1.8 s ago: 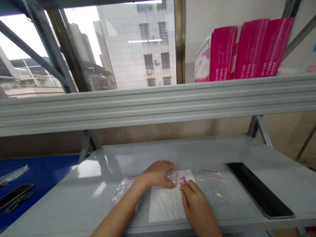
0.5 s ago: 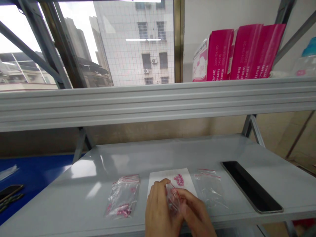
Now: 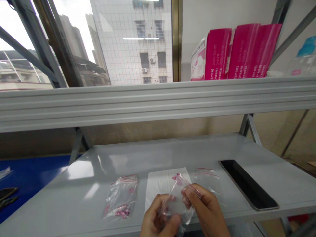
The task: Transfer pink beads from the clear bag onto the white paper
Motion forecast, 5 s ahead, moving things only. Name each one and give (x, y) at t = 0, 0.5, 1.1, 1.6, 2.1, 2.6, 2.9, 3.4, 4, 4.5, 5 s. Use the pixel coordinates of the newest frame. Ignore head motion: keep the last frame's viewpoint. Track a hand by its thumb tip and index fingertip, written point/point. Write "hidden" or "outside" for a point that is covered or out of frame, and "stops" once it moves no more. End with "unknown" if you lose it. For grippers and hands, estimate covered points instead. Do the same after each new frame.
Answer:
clear zip bag: (177, 201) (179, 204) (196, 220) (214, 214) (213, 186) (205, 191) stops
clear zip bag: (121, 197) (121, 197) (121, 197) (121, 197) (121, 197) (121, 197) (120, 198) (145, 204) (170, 225) (169, 221) (173, 227)
right hand: (186, 188)/(182, 199) (191, 188)/(185, 199) (191, 208)/(193, 213) (213, 198)/(215, 204) (213, 168)/(212, 171) (207, 168)/(200, 161) (140, 210)/(125, 206) (161, 192)/(161, 198) (169, 229)/outside (169, 223)/outside (185, 228)/outside

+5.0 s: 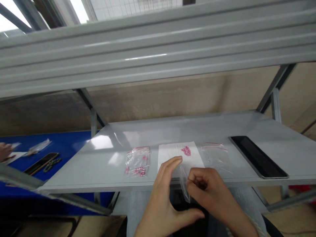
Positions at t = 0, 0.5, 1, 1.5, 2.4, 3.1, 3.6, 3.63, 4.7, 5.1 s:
clear zip bag: (183, 183) (179, 187) (183, 189) (183, 193) (176, 150) (175, 148) (184, 173) (184, 173) (196, 179) (217, 178)
left hand: (193, 197)/(184, 167) (191, 191)/(189, 169) (185, 182)/(195, 176) (186, 181)/(191, 172) (181, 155)/(180, 145) (179, 154)/(179, 143) (194, 178)/(183, 160) (193, 177)/(184, 160) (191, 170)/(194, 177) (210, 162)/(211, 171)
right hand: (192, 185)/(196, 193) (193, 179)/(189, 176) (189, 184)/(191, 196) (194, 181)/(189, 186) (189, 160)/(183, 162) (190, 160)/(184, 159) (190, 166)/(192, 171) (190, 166)/(193, 172) (194, 173)/(196, 179) (221, 168)/(223, 174)

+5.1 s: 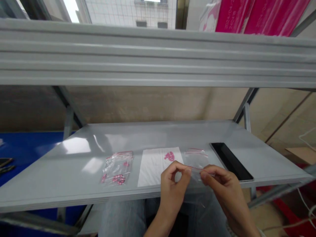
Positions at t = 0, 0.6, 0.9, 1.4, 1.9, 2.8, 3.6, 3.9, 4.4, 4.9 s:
clear zip bag: (196, 184) (199, 161) (197, 163) stops
clear zip bag: (118, 169) (118, 169) (118, 169) (114, 170) (136, 171) (157, 188) (160, 193) (163, 195) (161, 189) (155, 206)
left hand: (190, 169)/(191, 177) (191, 146)/(193, 147) (165, 155)/(169, 150) (115, 177)/(118, 176) (129, 184)/(137, 185) (161, 192)/(154, 208) (161, 194)/(156, 194) (170, 211)/(167, 176) (168, 191)/(162, 173) (164, 192)/(171, 188)
right hand: (199, 174)/(201, 179) (202, 147)/(201, 145) (202, 146)/(200, 146) (128, 179)/(115, 176) (153, 163)/(156, 171) (154, 202)/(162, 201) (172, 192)/(177, 202) (173, 192)/(180, 202) (164, 195)/(161, 193) (165, 203)/(163, 208)

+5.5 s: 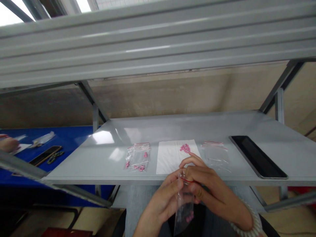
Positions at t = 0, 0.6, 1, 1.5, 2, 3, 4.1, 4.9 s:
clear zip bag: (184, 201) (171, 144) (173, 146) (174, 146) (178, 164) (200, 181) (216, 156) (216, 156)
left hand: (185, 182)/(192, 179) (176, 151)/(176, 141) (176, 154)/(178, 143) (176, 154)/(179, 144) (185, 166)/(180, 151) (197, 170)/(197, 179) (183, 141)/(185, 138) (136, 159)/(137, 159)
right hand: (189, 187)/(189, 195) (185, 163)/(177, 159) (187, 162)/(179, 154) (185, 162)/(178, 155) (182, 165)/(182, 157) (200, 172)/(201, 177) (230, 139)/(226, 136) (159, 164)/(148, 155)

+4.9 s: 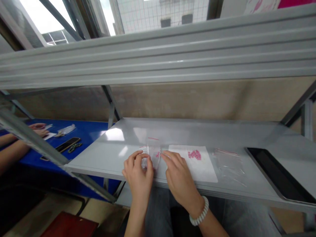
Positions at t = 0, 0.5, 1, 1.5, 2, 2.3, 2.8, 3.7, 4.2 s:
clear zip bag: (154, 155) (179, 173) (195, 183) (195, 182) (193, 184) (190, 189) (185, 175) (182, 151) (182, 151)
left hand: (148, 158)/(149, 158) (165, 167)/(164, 166) (179, 180)/(180, 179) (189, 181)/(188, 200) (193, 195)/(189, 183) (201, 211)/(194, 173) (192, 190)/(190, 172) (183, 159)/(186, 147) (183, 160)/(185, 148)
right hand: (170, 166)/(160, 156) (188, 179)/(191, 190) (191, 193)/(194, 194) (188, 182)/(195, 199) (194, 191)/(205, 203) (196, 193)/(208, 203) (197, 181)/(193, 188) (191, 167)/(186, 164) (190, 167)/(185, 162)

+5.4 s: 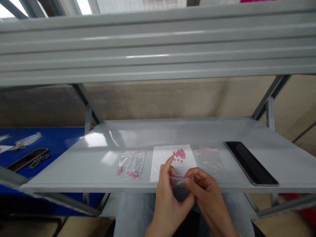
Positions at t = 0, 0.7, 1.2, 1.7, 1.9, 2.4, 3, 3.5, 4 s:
clear zip bag: (179, 186) (187, 190) (198, 190) (212, 162) (212, 158) (208, 163) stops
clear zip bag: (131, 164) (131, 164) (131, 164) (131, 164) (131, 164) (131, 164) (124, 170) (156, 182) (160, 190)
left hand: (187, 187)/(174, 159) (180, 180)/(181, 191) (191, 174)/(192, 186) (203, 145)/(205, 149) (201, 143)/(203, 144) (139, 164)/(140, 158) (124, 176)/(128, 174) (147, 200)/(154, 204) (154, 194)/(157, 198)
right hand: (183, 178)/(186, 179) (185, 187)/(186, 188) (198, 179)/(200, 186) (222, 150)/(219, 151) (218, 143)/(215, 146) (177, 166)/(167, 163) (149, 171)/(142, 171) (177, 177)/(177, 187) (173, 192)/(181, 196)

